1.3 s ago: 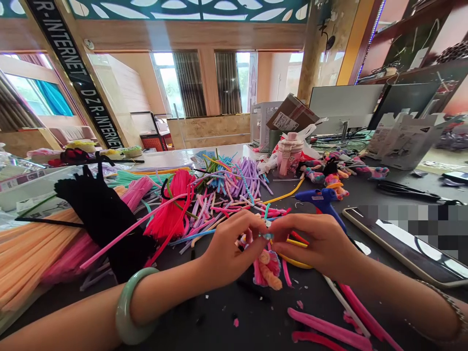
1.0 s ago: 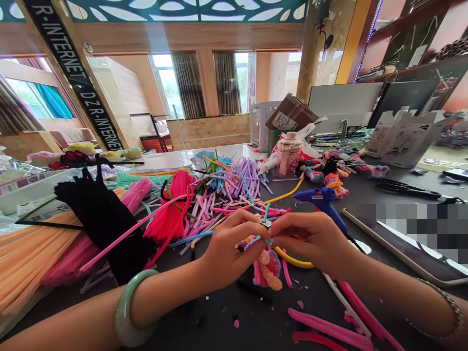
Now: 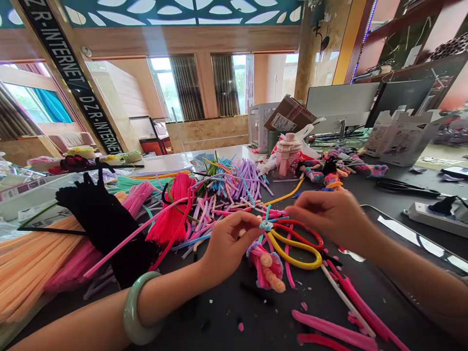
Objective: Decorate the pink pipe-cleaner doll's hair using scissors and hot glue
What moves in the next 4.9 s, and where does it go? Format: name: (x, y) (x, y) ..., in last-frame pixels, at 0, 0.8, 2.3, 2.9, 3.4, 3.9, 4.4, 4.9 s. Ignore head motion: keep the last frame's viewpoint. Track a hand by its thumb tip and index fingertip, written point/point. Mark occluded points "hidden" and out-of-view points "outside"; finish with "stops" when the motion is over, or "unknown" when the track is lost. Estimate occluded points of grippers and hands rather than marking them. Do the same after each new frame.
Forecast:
small light-blue pipe-cleaner bow: (265, 225) (245, 206) (250, 211) stops
blue hot glue gun: (318, 195) (316, 191) (300, 201) stops
left hand: (265, 228)/(260, 227) (247, 209)/(243, 208) (247, 215)/(244, 214) (249, 215)/(244, 215) (247, 215)/(244, 214) stops
right hand: (284, 210)/(301, 222) (313, 209)/(325, 211) (294, 221)/(294, 222) stops

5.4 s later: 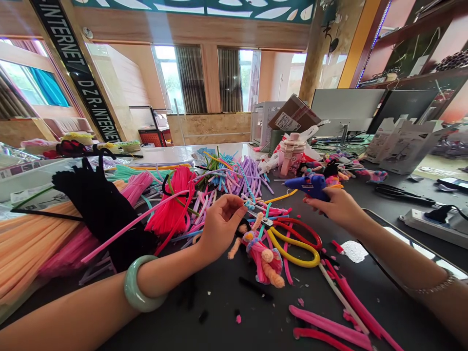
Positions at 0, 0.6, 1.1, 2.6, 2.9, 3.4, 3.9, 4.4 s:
small light-blue pipe-cleaner bow: (249, 205) (250, 203) (249, 208) (260, 225) (266, 224) (268, 226) (269, 231) (269, 237)
blue hot glue gun: (312, 186) (314, 190) (323, 195) stops
left hand: (247, 208)/(243, 206) (248, 210)/(246, 207) (249, 212)/(245, 212) (260, 227)/(257, 229) (266, 228)/(262, 229) (264, 231)/(264, 232) (262, 230)/(264, 237) (261, 233)/(262, 240)
right hand: (304, 201)/(308, 204) (313, 204)/(316, 209) (315, 210)/(338, 213) (261, 230)/(262, 231) (265, 230)/(268, 228) (271, 229)/(274, 234) (271, 234)/(272, 239) (272, 239)/(272, 245)

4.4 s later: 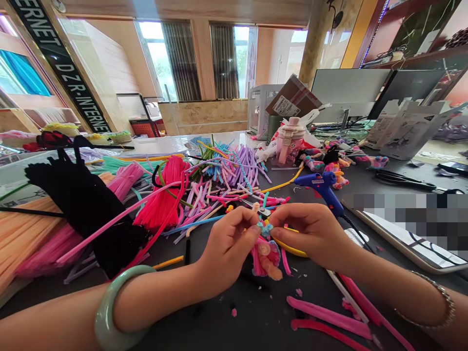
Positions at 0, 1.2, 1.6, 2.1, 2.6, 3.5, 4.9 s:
left hand: (257, 225)/(258, 233) (263, 227)/(262, 233) (262, 225)/(262, 231) (259, 226)/(260, 234) (258, 226)/(260, 234) (258, 225)/(260, 233) (266, 228)/(271, 231)
right hand: (269, 231)/(268, 237) (268, 233)/(270, 240) (268, 232)/(270, 240) (268, 232)/(271, 240) (268, 232)/(271, 239) (271, 229)/(273, 236) (276, 230)/(280, 240)

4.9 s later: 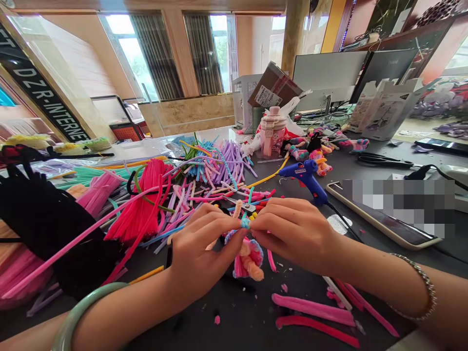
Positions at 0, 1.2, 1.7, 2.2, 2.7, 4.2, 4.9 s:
left hand: (242, 229)/(245, 232) (244, 234)/(249, 244) (242, 232)/(246, 244) (241, 234)/(245, 248) (242, 234)/(247, 247) (235, 240)/(249, 246) (238, 249)/(249, 246)
right hand: (252, 231)/(258, 240) (263, 243)/(266, 254) (258, 243)/(260, 248) (257, 244)/(260, 247) (256, 244)/(260, 248) (254, 242)/(252, 238) (258, 245)/(256, 244)

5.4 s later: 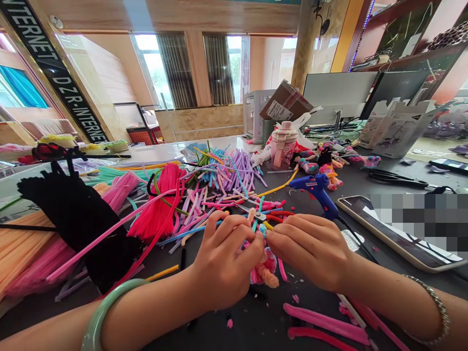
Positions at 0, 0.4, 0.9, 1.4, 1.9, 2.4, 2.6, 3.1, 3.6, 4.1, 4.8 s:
small light-blue pipe-cleaner bow: (263, 230) (263, 229) (262, 230) (262, 220) (263, 223) (260, 232) stops
left hand: (250, 249)/(265, 246) (249, 249)/(266, 245) (248, 243)/(264, 243) (245, 229)/(248, 232) (259, 236)/(259, 221) (264, 237)/(263, 229) (262, 237)/(262, 230) stops
right hand: (274, 248)/(269, 246) (274, 246)/(269, 246) (269, 240)/(269, 244) (261, 228)/(266, 229) (266, 228)/(269, 232) (262, 236)/(265, 237) (262, 236)/(265, 239) (261, 242)/(264, 242) (261, 242)/(262, 228) (262, 244)/(269, 237) (261, 243)/(268, 237)

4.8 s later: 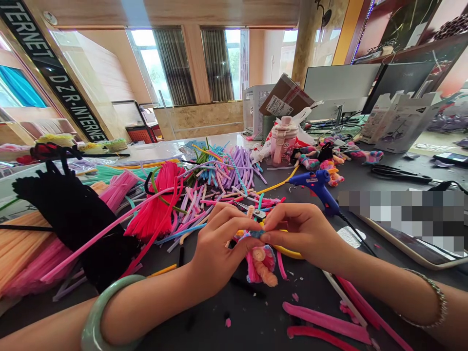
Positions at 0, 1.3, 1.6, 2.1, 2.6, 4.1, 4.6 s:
small light-blue pipe-cleaner bow: (257, 234) (258, 220) (259, 218) (258, 223) (258, 222) (227, 209) hidden
scissors with red and yellow handles: (279, 233) (279, 233) (279, 233) (279, 233) (279, 233) (279, 214) (273, 213)
left hand: (259, 234)/(261, 232) (248, 224)/(247, 223) (251, 220)/(252, 224) (252, 221)/(250, 231) (251, 223)/(249, 233) (229, 210)/(230, 214) (224, 212)/(227, 215)
right hand: (259, 242)/(266, 236) (262, 231)/(268, 224) (258, 223)/(266, 224) (263, 221)/(262, 231) (263, 218)/(261, 228) (281, 226)/(287, 215) (270, 234)/(270, 204)

